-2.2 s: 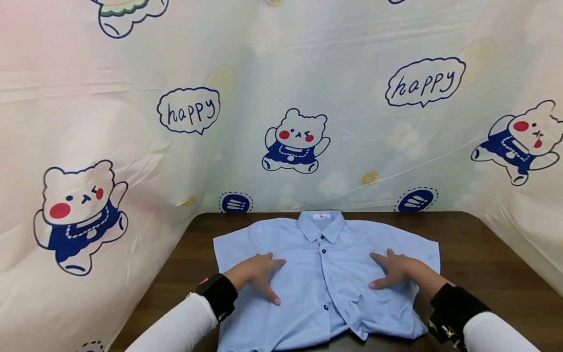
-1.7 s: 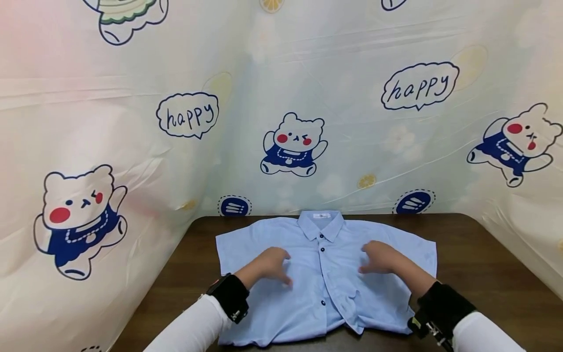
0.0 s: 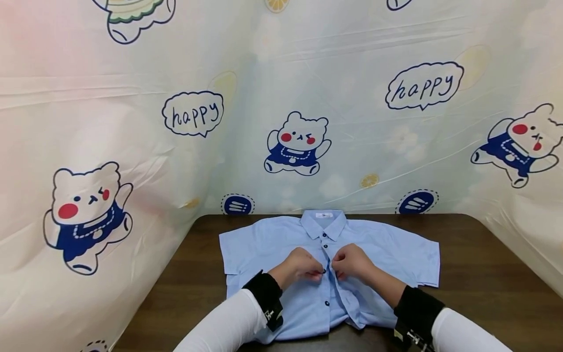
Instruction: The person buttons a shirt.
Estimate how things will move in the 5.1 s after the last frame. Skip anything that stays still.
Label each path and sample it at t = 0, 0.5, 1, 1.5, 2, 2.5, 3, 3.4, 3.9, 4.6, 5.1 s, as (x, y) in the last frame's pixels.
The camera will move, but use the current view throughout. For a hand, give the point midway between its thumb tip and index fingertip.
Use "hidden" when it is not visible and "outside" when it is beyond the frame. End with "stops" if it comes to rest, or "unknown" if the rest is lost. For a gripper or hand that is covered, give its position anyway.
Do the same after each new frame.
left hand: (315, 271) (320, 269) (320, 270) (319, 271) (318, 271) (317, 272) (317, 271) (302, 289) (295, 301) (321, 304) (320, 297)
right hand: (325, 269) (324, 266) (321, 269) (321, 275) (322, 272) (321, 273) (322, 271) (342, 278) (351, 290) (341, 298) (328, 291)

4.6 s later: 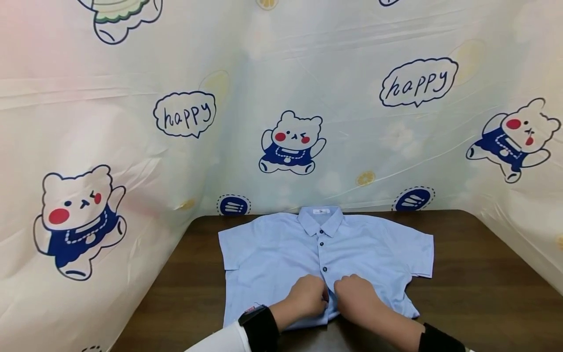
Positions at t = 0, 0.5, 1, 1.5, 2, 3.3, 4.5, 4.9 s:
left hand: (316, 306) (315, 299) (320, 295) (320, 290) (319, 289) (316, 295) (242, 266) (220, 301)
right hand: (337, 299) (323, 293) (321, 291) (321, 288) (322, 286) (322, 300) (389, 265) (406, 301)

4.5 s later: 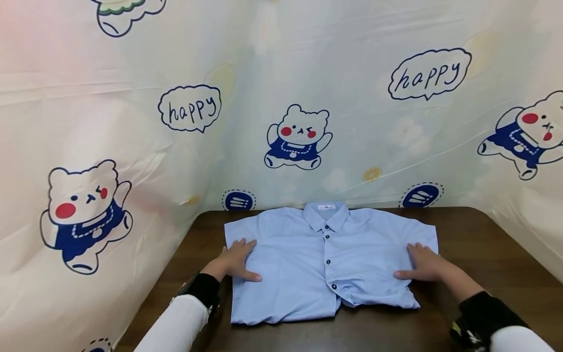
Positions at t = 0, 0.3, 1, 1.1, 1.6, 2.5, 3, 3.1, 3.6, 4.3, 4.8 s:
light blue short-sleeved shirt: (328, 262) (328, 262) (328, 261) (328, 262) (328, 261) (331, 272) stops
left hand: (247, 262) (225, 297) (240, 298) (243, 290) (238, 283) (243, 273) (236, 331) (236, 333) (277, 287) (319, 294) (323, 277)
right hand: (396, 262) (414, 300) (398, 289) (399, 281) (397, 272) (410, 284) unknown

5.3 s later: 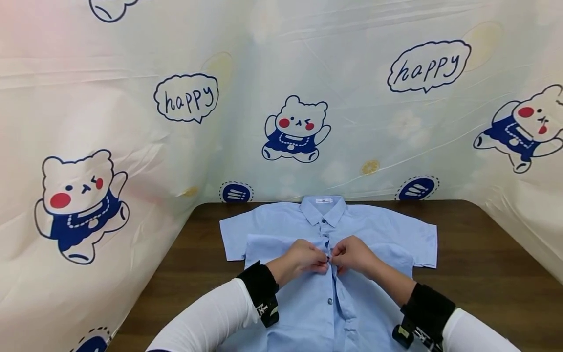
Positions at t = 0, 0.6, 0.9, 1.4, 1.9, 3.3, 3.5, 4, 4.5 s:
left hand: (320, 260) (318, 257) (320, 258) (318, 254) (318, 252) (316, 302) (316, 302) (316, 291) (320, 282)
right hand: (324, 262) (322, 253) (321, 257) (320, 261) (322, 255) (326, 295) (328, 299) (329, 285) (323, 279)

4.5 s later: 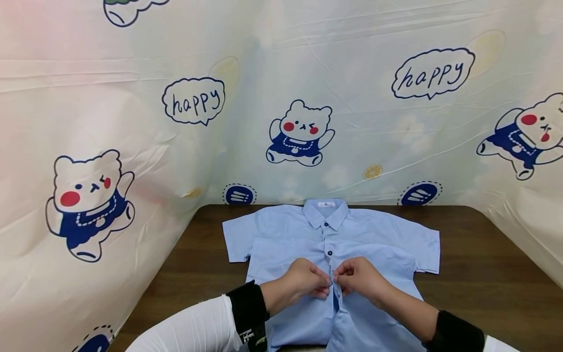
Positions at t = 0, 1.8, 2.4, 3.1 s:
left hand: (323, 285) (296, 264) (254, 250) unknown
right hand: (326, 281) (344, 268) (394, 256) unknown

